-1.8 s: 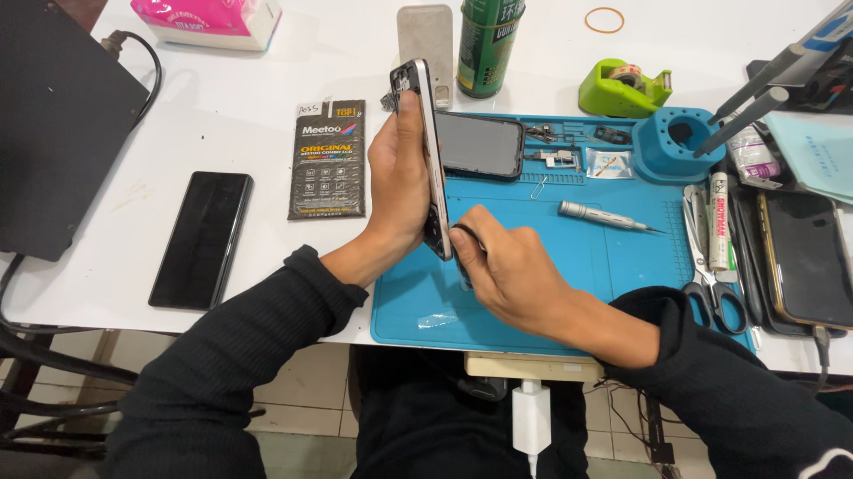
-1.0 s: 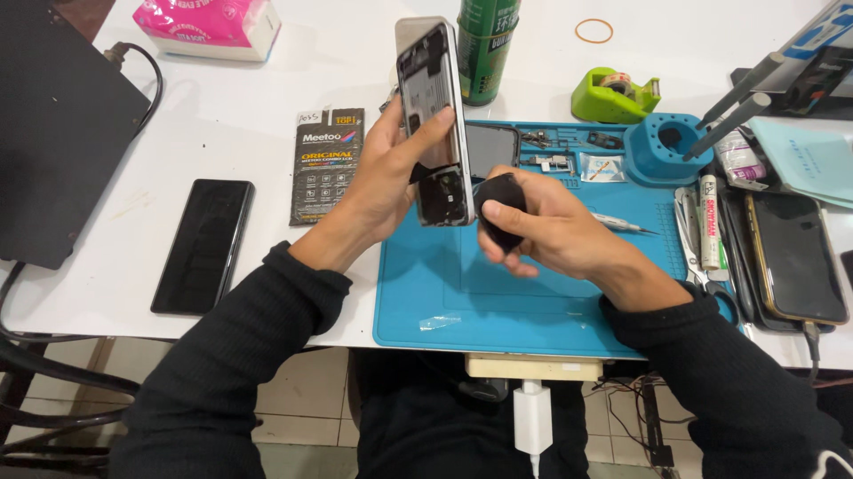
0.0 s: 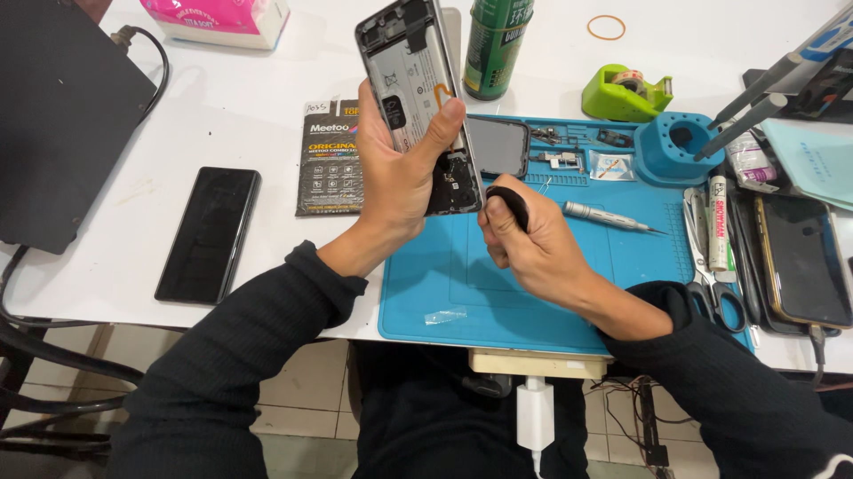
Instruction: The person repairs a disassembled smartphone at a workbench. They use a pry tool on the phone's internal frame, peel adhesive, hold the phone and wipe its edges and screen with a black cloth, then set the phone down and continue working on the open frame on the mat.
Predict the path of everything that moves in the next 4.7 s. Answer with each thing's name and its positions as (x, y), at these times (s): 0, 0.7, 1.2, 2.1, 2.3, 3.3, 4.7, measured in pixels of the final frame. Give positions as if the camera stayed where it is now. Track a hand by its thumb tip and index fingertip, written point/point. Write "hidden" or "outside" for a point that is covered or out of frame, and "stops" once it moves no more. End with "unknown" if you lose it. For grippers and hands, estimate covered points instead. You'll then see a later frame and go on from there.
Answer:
disassembled smartphone: (420, 109) (423, 115) (441, 125) (416, 99) (412, 97) (439, 106) (458, 138)
black pry card with gold markings: (507, 209) (510, 220) (516, 221) (501, 203) (514, 192) (524, 217) (524, 217)
left hand: (455, 107)/(423, 81) (440, 104)/(429, 96) (451, 103)/(452, 108) (411, 73)/(432, 52) (405, 69)/(430, 46) (417, 76)/(462, 66) (470, 105)/(451, 102)
right hand: (490, 201)/(489, 228) (489, 212)/(483, 221) (487, 212)/(485, 220) (478, 214)/(490, 226) (493, 210)/(509, 212) (499, 208)/(523, 147) (489, 204)/(485, 186)

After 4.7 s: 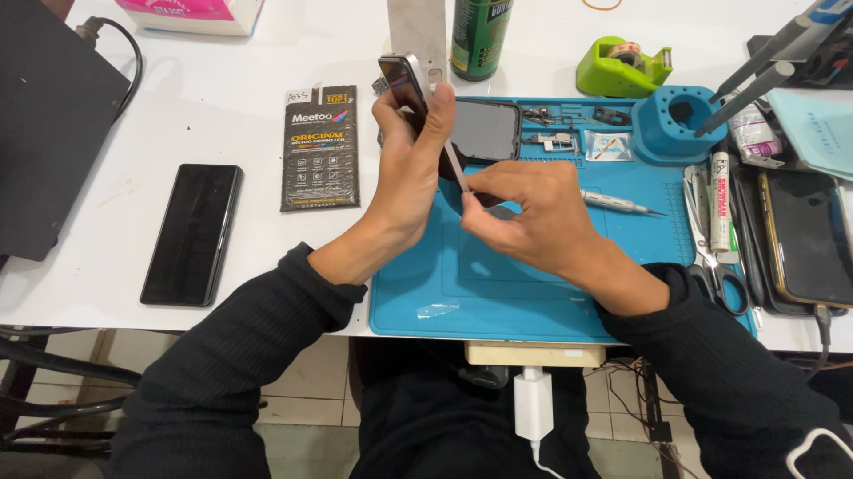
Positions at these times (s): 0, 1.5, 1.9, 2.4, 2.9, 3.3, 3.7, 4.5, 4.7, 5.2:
disassembled smartphone: (429, 130) (459, 160) (440, 142) (421, 137) (426, 135) (430, 133) (433, 114) (434, 103) (466, 129) (519, 141)
black pry card with gold markings: (494, 214) (536, 146) (510, 179) (501, 183) (509, 189) (518, 196) (498, 203) (513, 166) (527, 150) (582, 151)
left hand: (437, 94)/(423, 90) (488, 122)/(452, 93) (453, 102)/(445, 101) (446, 102)/(446, 88) (441, 96)/(441, 83) (441, 95)/(439, 80) (444, 79)/(442, 59) (409, 92)/(424, 66) (465, 157)/(466, 132) (481, 163)/(484, 104)
right hand: (466, 202)/(460, 183) (516, 147)/(537, 141) (495, 184)/(513, 180) (488, 188)/(498, 183) (495, 193)/(504, 198) (499, 186)/(496, 200) (477, 196)/(469, 213) (495, 153)/(482, 152) (540, 131)/(502, 121) (578, 111)/(565, 94)

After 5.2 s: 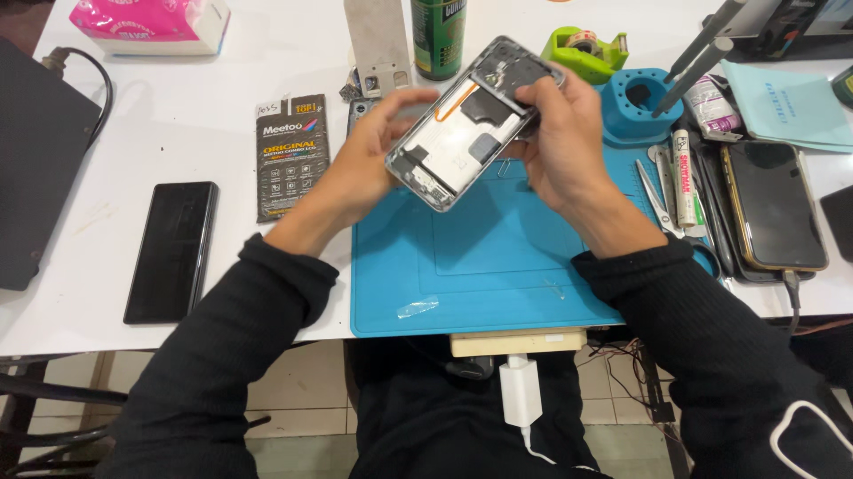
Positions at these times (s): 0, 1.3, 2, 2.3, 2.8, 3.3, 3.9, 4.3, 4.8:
disassembled smartphone: (473, 124) (429, 139) (440, 167) (444, 172) (446, 172) (446, 172) (447, 176) (441, 183) (426, 177)
black pry card with gold markings: (530, 126) (499, 276) (537, 141) (540, 112) (521, 109) (509, 117) (511, 123) (497, 114) (488, 133)
left hand: (437, 148)/(436, 91) (418, 146)/(453, 103) (455, 158)/(480, 117) (460, 165)/(489, 127) (462, 164)/(488, 128) (460, 156)/(480, 130) (439, 141)/(475, 137) (423, 147)/(462, 138) (401, 156)/(449, 138)
right hand: (526, 89)/(514, 74) (505, 292)/(494, 233) (541, 132)/(564, 111) (535, 115)/(537, 73) (522, 117)/(514, 95) (526, 128)/(508, 104) (527, 130)/(511, 110) (503, 129)/(494, 109) (464, 139)/(455, 134)

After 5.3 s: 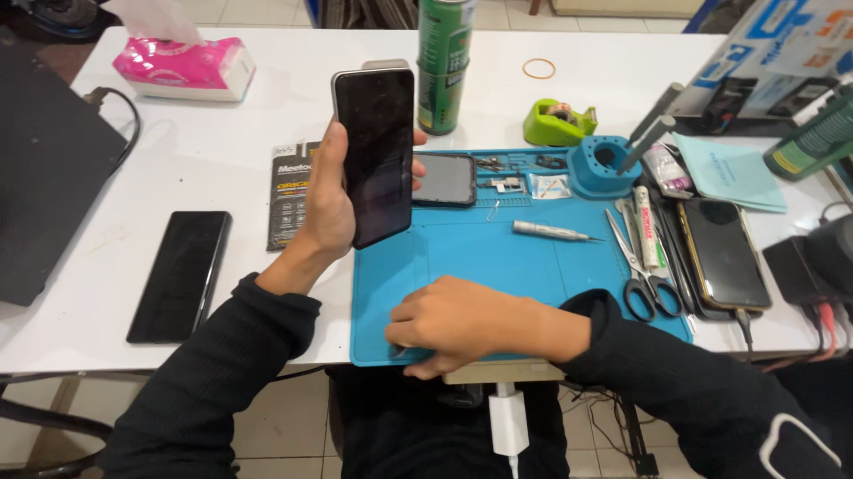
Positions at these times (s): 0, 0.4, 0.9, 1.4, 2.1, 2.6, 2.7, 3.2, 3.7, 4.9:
disassembled smartphone: (377, 157) (416, 186) (437, 229) (379, 148) (433, 190) (432, 185) (426, 181) (413, 168) (408, 156) (415, 140)
black pry card with gold markings: (397, 349) (393, 348) (512, 145) (464, 182) (484, 176) (477, 181) (473, 186) (459, 202) (455, 201) (464, 191)
left hand: (332, 121)/(403, 113) (393, 146)/(446, 153) (378, 142)/(455, 168) (316, 109)/(389, 117) (418, 140)/(441, 163) (418, 134)/(440, 146) (414, 130)/(437, 143) (390, 116)/(425, 137) (393, 113)/(428, 150) (414, 115)/(427, 131)
right hand: (417, 381)/(413, 344) (396, 365)/(405, 335) (477, 177)/(487, 162) (442, 186)/(445, 198) (457, 172)/(460, 185) (452, 178)/(459, 191) (449, 183)/(457, 197) (435, 199)/(445, 212) (437, 194)/(439, 208) (441, 193)/(455, 212)

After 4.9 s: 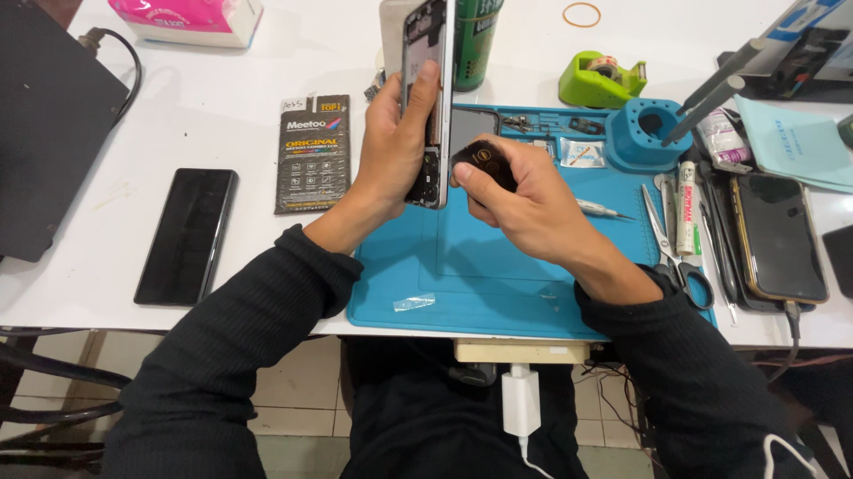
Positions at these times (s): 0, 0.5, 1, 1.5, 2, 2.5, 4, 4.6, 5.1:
disassembled smartphone: (428, 102) (423, 99) (401, 96) (405, 101) (411, 122) (405, 101) (406, 99) (394, 84) (399, 90)
black pry card with gold markings: (484, 168) (477, 178) (463, 196) (460, 202) (452, 208) (435, 202) (460, 185) (494, 153) (500, 144)
left hand: (427, 71)/(443, 91) (419, 67)/(429, 84) (386, 59)/(410, 78) (384, 76)/(421, 95) (389, 86)/(423, 128) (385, 73)/(421, 92) (397, 69)/(406, 78) (401, 66)/(386, 52) (338, 57)/(418, 41)
right hand: (456, 169)/(471, 192) (458, 184)/(468, 203) (441, 202)/(456, 210) (440, 202)/(446, 197) (434, 208)/(438, 198) (423, 210)/(424, 198) (454, 184)/(456, 190) (471, 169)/(468, 158) (461, 152)/(468, 138)

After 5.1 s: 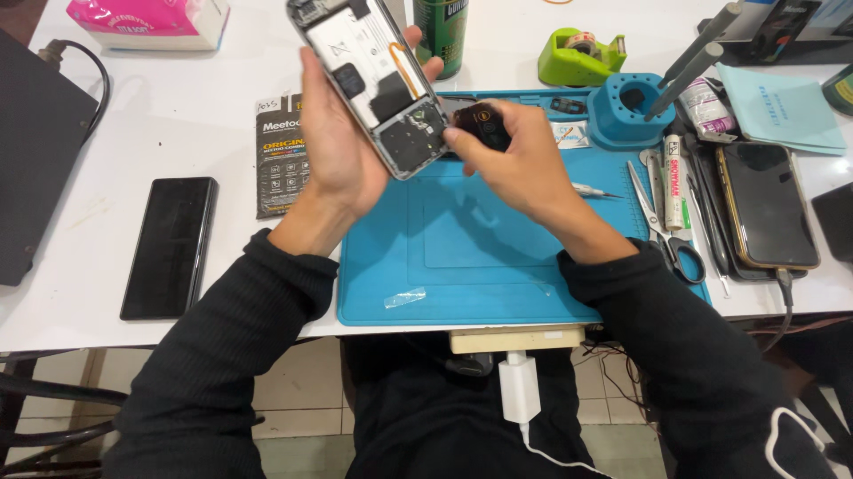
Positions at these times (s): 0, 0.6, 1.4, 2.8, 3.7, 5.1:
disassembled smartphone: (369, 80) (390, 86) (477, 130) (399, 107) (391, 111) (396, 105)
black pry card with gold markings: (481, 129) (467, 140) (544, 96) (490, 125) (478, 132) (469, 151)
left hand: (299, 48)/(385, 25) (336, 64)/(352, 23) (503, 173)/(466, 74) (403, 85)/(406, 80) (398, 85)/(401, 66) (382, 67)/(416, 98)
right hand: (440, 142)/(448, 126) (425, 180)/(438, 117) (513, 118)/(502, 79) (466, 132)/(460, 134) (457, 156)/(466, 153) (453, 144)/(444, 155)

